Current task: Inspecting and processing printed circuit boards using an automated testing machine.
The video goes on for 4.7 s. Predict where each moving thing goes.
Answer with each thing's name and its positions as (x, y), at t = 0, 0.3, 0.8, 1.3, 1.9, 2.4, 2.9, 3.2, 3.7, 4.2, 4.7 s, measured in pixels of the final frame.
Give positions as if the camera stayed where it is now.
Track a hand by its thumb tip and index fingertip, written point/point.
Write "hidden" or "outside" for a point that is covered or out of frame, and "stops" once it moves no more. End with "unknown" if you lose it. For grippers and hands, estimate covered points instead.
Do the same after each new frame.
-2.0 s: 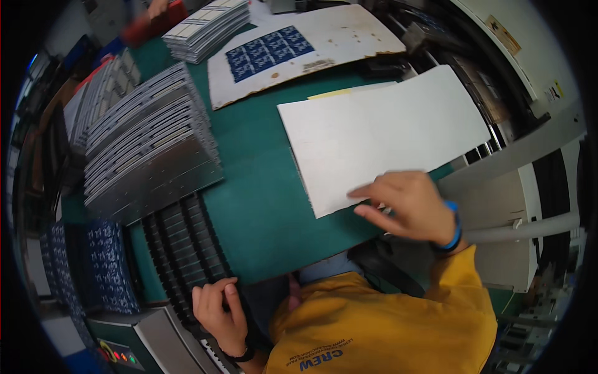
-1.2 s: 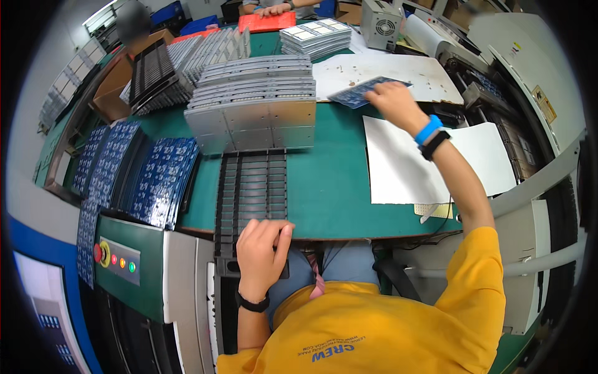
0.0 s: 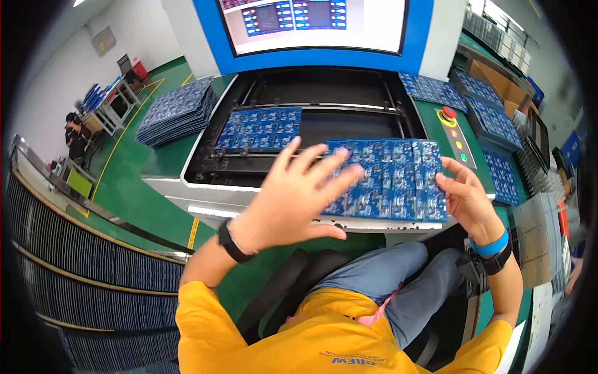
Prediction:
blue printed circuit board panel: (383, 180) (393, 138) (397, 123) (348, 113) (305, 131) (258, 131) (260, 127) (260, 127) (260, 127) (260, 127) hidden
blue printed circuit board panel: (260, 128) (262, 129) (314, 131) (237, 157) (279, 232) (296, 240) (322, 249) (343, 253) (358, 265) (390, 321) (358, 336)
white sliding tray with black keyboard: (313, 223) (313, 223) (313, 223) (313, 223) (313, 223) (313, 223) (313, 223) (313, 223) (313, 223) (309, 259) (291, 279)
left hand: (343, 218)/(354, 171) (282, 137)/(260, 118) (287, 136)/(266, 137) (171, 156)/(187, 158) (217, 225)/(227, 234) (235, 230)/(245, 239) (259, 226)/(268, 236) (283, 228)/(291, 239) (294, 248)/(307, 253) (309, 282)/(315, 281) (293, 324)/(306, 324)
right hand: (439, 176)/(434, 161) (446, 143)/(444, 131) (446, 136)/(446, 124) (396, 120)/(402, 112) (346, 129)/(351, 125) (291, 126)/(308, 121) (435, 158)/(446, 138) (455, 164)/(462, 158) (413, 292)/(412, 266) (419, 348)/(428, 328) (388, 358)/(394, 341)

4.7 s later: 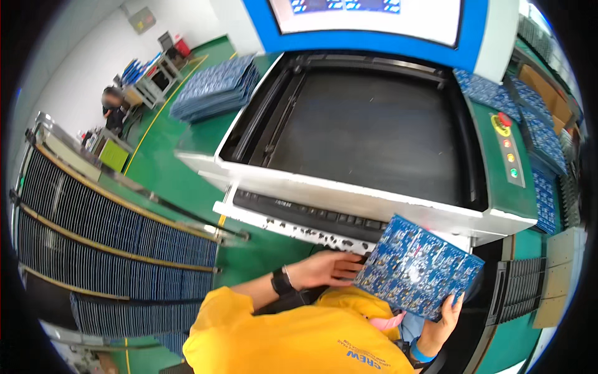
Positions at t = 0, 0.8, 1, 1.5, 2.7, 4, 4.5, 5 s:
blue printed circuit board panel: (418, 267) (405, 260) (398, 262) (391, 259) (392, 263) (360, 246) (390, 263) (389, 271)
pink marker pen: (426, 228) (426, 228) (426, 228) (426, 228) (426, 228) (433, 260) (456, 276) (435, 286)
left hand: (347, 248)/(359, 254) (243, 205)/(233, 191) (243, 207)/(232, 192) (243, 206)/(233, 191) (257, 210)/(255, 200) (317, 222)/(330, 219) (358, 244)/(364, 237) (361, 259)/(368, 249)
right hand: (450, 295)/(455, 276) (442, 287)/(445, 270) (437, 286)/(439, 268) (428, 280)/(428, 265) (430, 282)/(428, 268) (436, 270)/(430, 261) (469, 297)/(454, 280) (426, 262)/(430, 277)

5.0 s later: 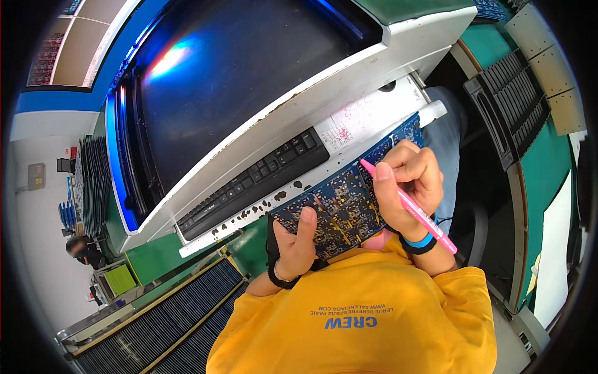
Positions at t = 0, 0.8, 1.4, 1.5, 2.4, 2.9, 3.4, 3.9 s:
blue printed circuit board panel: (346, 199) (335, 190) (280, 138) (214, 146) (77, 192) hidden hidden hidden
white sliding tray with black keyboard: (304, 165) (304, 165) (304, 165) (304, 165) (304, 165) (309, 147) (330, 127) (465, 133)
pink marker pen: (408, 205) (458, 175) (428, 195) (428, 191) (389, 152) (354, 131) hidden hidden
left hand: (303, 212)/(304, 191) (260, 196)/(274, 179) (256, 207)/(263, 189) (192, 221)/(195, 217) (101, 230)/(122, 248) (336, 209)/(325, 227) (405, 188)/(383, 189) (441, 102)/(414, 100)
right hand: (379, 161)/(400, 177) (431, 164)/(441, 157) (401, 172)/(415, 156) (408, 171)/(417, 152) (372, 146)/(384, 139) (406, 187)/(406, 160) (526, 302)/(545, 269) unknown

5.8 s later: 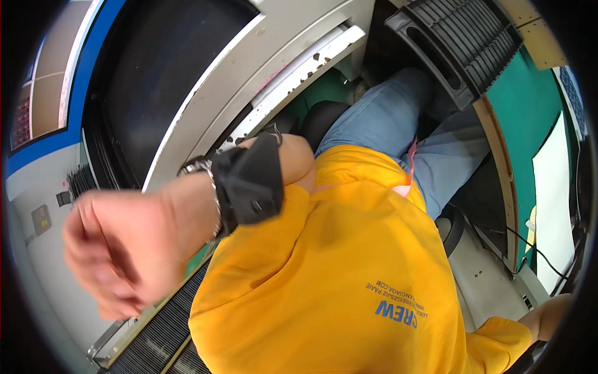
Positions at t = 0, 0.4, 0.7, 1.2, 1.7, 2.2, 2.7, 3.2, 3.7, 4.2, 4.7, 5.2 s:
left hand: (102, 326)/(137, 316) (178, 355)/(208, 338) (160, 360)/(210, 332) (191, 50)/(275, 127) (304, 3)/(348, 64) (414, 22)/(425, 62) (358, 13)/(394, 40) (387, 48)/(393, 35) (390, 66)/(405, 67) (393, 148)/(396, 139) (377, 128)/(374, 115) (388, 72)/(386, 70)

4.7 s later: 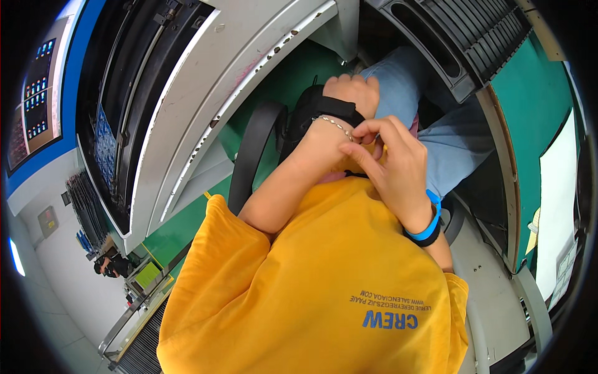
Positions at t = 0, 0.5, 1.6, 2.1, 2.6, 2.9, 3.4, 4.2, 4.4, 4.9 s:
white circuit board panel: hidden (566, 269) (566, 269) (566, 269) (566, 269) (565, 272) (571, 223) (555, 141) stops
left hand: (367, 111)/(364, 96) (375, 49)/(373, 47) (307, 23)/(304, 13) (299, 54)/(288, 23) (281, 45)/(279, 34) (287, 48)/(288, 37) (312, 47)/(314, 39) (329, 57)/(334, 50) (359, 72)/(351, 51) (360, 50)/(324, 9)
right hand: (350, 144)/(364, 136) (341, 147)/(348, 139) (335, 142)/(337, 122) (311, 158)/(310, 148) (570, 242)/(566, 232) (563, 255)/(563, 247) (552, 277)/(555, 265) (570, 226)/(574, 212) (453, 259)/(458, 213) (347, 157)/(358, 117)

